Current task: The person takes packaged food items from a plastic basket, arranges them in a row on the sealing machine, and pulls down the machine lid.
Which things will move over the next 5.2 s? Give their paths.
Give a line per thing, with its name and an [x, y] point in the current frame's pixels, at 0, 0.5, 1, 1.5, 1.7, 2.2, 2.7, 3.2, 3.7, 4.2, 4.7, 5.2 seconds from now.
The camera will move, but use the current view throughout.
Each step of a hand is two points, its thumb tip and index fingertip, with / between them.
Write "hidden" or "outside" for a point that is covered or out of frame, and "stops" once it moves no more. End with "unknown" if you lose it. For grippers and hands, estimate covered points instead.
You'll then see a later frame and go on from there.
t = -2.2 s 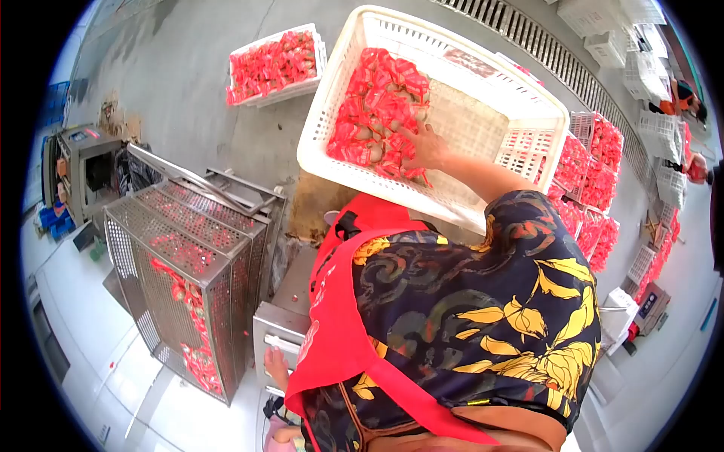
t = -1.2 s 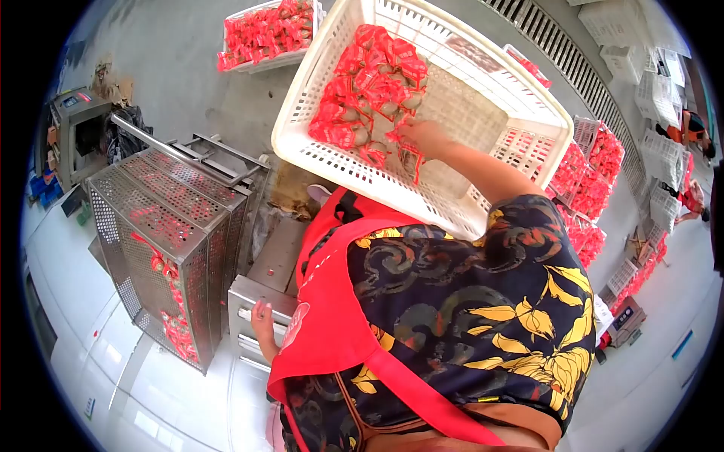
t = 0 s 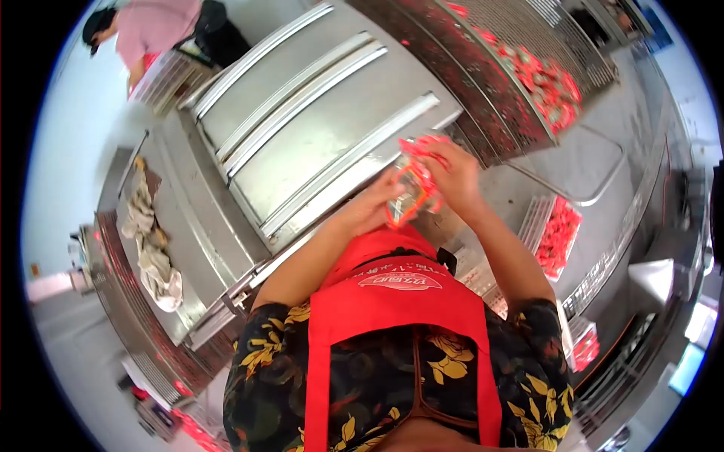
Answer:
red food packet: [414, 183] [282, 151] [324, 114] [354, 109] [355, 108] [375, 107] [382, 107] [386, 105] [394, 96] [406, 94] stops
red food packet: hidden hidden [320, 136] [340, 126] [306, 128] stops
left hand: [400, 186]/[415, 167] [289, 162]/[240, 158] [278, 163]/[244, 166] [371, 133]/[370, 133] [340, 130]/[330, 127] [363, 113]/[362, 114] [375, 116]/[373, 118] [377, 120]/[375, 118] [386, 111]/[384, 111] [391, 107]/[389, 112] [398, 107]/[393, 103] [412, 111]/[411, 97]
right hand: [425, 157]/[425, 148] [282, 133]/[285, 131] [323, 102]/[324, 104] [369, 95]/[379, 100] [359, 102]/[364, 105] [381, 97]/[384, 96] [401, 106]/[397, 102] [406, 106]/[401, 99] [416, 99]/[415, 90] [435, 100]/[428, 96] [424, 103]/[419, 96] [434, 98]/[428, 96]

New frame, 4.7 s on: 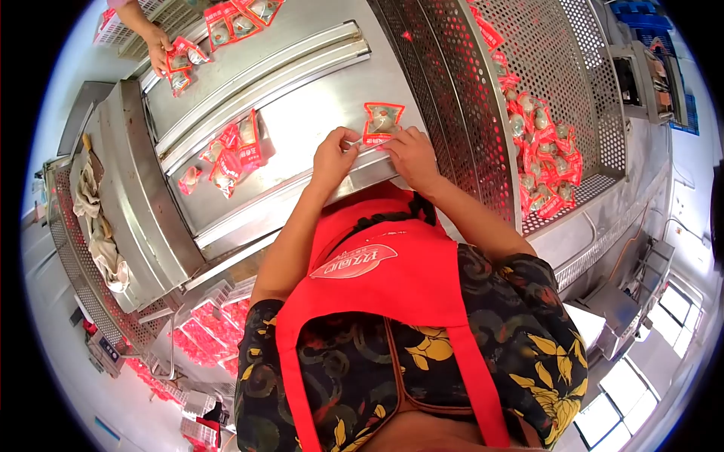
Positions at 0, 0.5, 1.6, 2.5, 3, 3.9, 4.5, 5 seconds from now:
red food packet: [248, 137] [248, 137] [251, 130] [307, 136] [314, 137] [317, 139] [328, 140] [336, 157]
left hand: [358, 149]/[354, 140] [371, 166]/[375, 150] [255, 150]/[247, 143] [296, 152]/[298, 148] [299, 144]/[297, 143] [300, 159]/[289, 145] [310, 155]/[309, 155] [229, 171]/[241, 167]
right hand: [391, 154]/[388, 145] [406, 155]/[399, 151] [377, 151]/[377, 145] [312, 135]/[317, 137] [322, 144]/[325, 139] [336, 142]/[333, 139] [341, 170]/[341, 164] [294, 164]/[299, 160]

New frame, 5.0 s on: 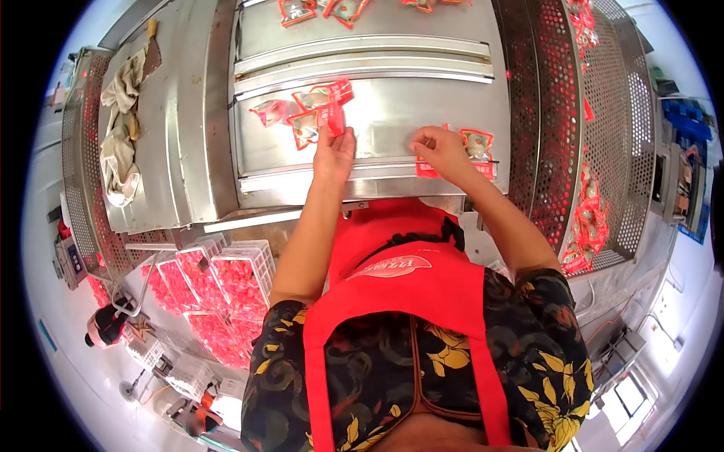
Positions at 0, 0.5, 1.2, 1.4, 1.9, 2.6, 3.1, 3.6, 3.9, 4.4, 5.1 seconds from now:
red food packet: [315, 124] [362, 147] [382, 138] [381, 131] [383, 136] [386, 146] stops
red food packet: [322, 96] [322, 96] [322, 96] [322, 96] [322, 96] [322, 96] [344, 110] [331, 142] [335, 138] [338, 145] [347, 153]
red food packet: [273, 112] [273, 112] [273, 112] [273, 112] [273, 112] [273, 112] [273, 112] [273, 112] [273, 112] [273, 112] [291, 145]
left hand: [324, 123]/[336, 124] [362, 153]/[366, 150] [367, 154]/[366, 148] [367, 136]/[366, 138] [367, 141]/[367, 142] [367, 155]/[364, 155] [346, 119]/[341, 109] [309, 148]/[309, 138] [316, 147]/[312, 134] [315, 140]/[308, 138] [293, 149]/[291, 150]
right hand: [414, 146]/[417, 145] [380, 144]/[380, 144] [408, 145]/[408, 136] [403, 143]/[406, 128] [408, 147]/[409, 136] [415, 179]/[409, 174] [388, 142]/[387, 140] [346, 146]/[355, 135] [360, 140]/[361, 122] [347, 171]/[346, 159] [310, 144]/[311, 135]

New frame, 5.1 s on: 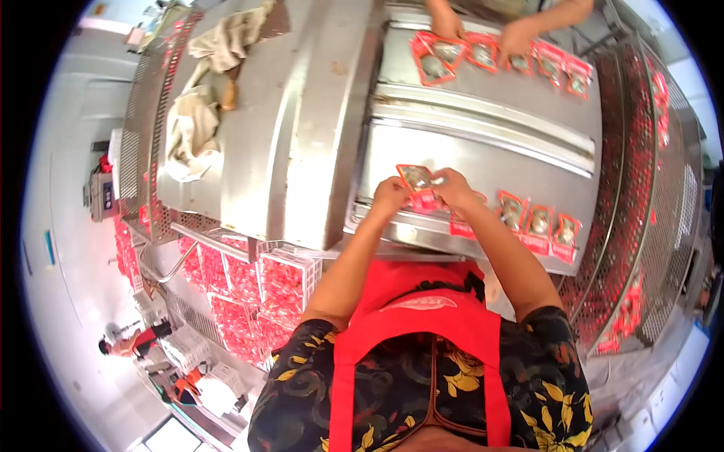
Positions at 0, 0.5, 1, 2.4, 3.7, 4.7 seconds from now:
red food packet: [420, 186] [426, 183] [429, 182] [434, 202] [458, 169] [458, 169]
red food packet: hidden hidden hidden hidden [427, 406] [486, 244]
left hand: [411, 188]/[408, 187] [403, 187]/[403, 174] [402, 180]/[409, 166] [458, 241]/[460, 232] [456, 217]/[464, 213] [488, 251]/[487, 258]
right hand: [431, 189]/[431, 179] [447, 186]/[453, 175] [448, 197]/[455, 185] [466, 278]/[474, 270] [428, 410]/[427, 413] [462, 293]/[463, 279]

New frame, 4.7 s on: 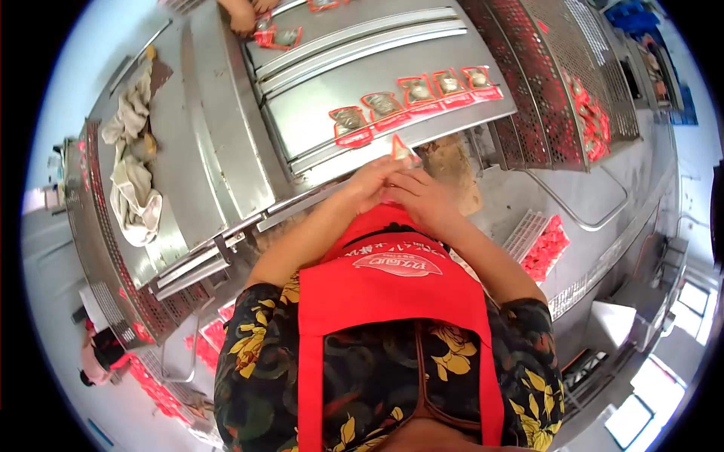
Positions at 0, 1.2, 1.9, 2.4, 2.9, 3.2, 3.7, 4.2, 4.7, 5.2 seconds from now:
red food packet: [402, 155] [296, 124] [311, 133] [305, 134] stops
left hand: [402, 154]/[411, 164] [282, 137]/[268, 124] [291, 144]/[291, 132] [318, 177]/[315, 168] [294, 215]/[291, 204] [280, 230]/[278, 219] [281, 237]/[281, 228] [317, 239]/[315, 231] [335, 231]/[333, 227] [345, 226]/[342, 222]
right hand: [406, 202]/[394, 188] [320, 118]/[315, 116] [325, 123]/[323, 123] [321, 152]/[315, 149] [319, 167]/[309, 163] [347, 145]/[339, 136] [345, 145]/[348, 143] [390, 124]/[386, 119] [433, 113]/[430, 108] [473, 102]/[471, 96]

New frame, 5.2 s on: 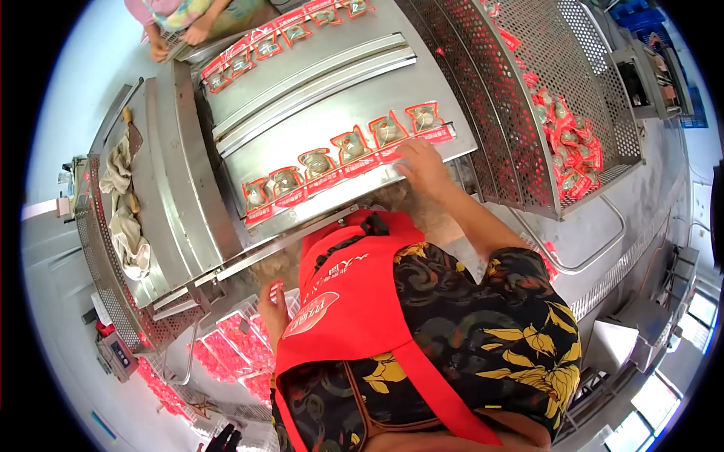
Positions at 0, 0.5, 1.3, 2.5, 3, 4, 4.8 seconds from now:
steel sealing machine lid: [164, 194] [164, 194] [163, 194] [163, 203] [174, 195] [184, 173] [192, 168]
left hand: [279, 286]/[278, 281] [226, 306]/[222, 301] [163, 310]/[161, 309] [163, 317]/[161, 317] [176, 310]/[176, 307] [187, 342]/[183, 336] [190, 346]/[189, 344]
right hand: [401, 163]/[398, 157] [425, 153]/[419, 141] [241, 250]/[251, 230] [175, 319]/[168, 315] [191, 303]/[190, 298] [205, 282]/[202, 275] [149, 287]/[149, 271]

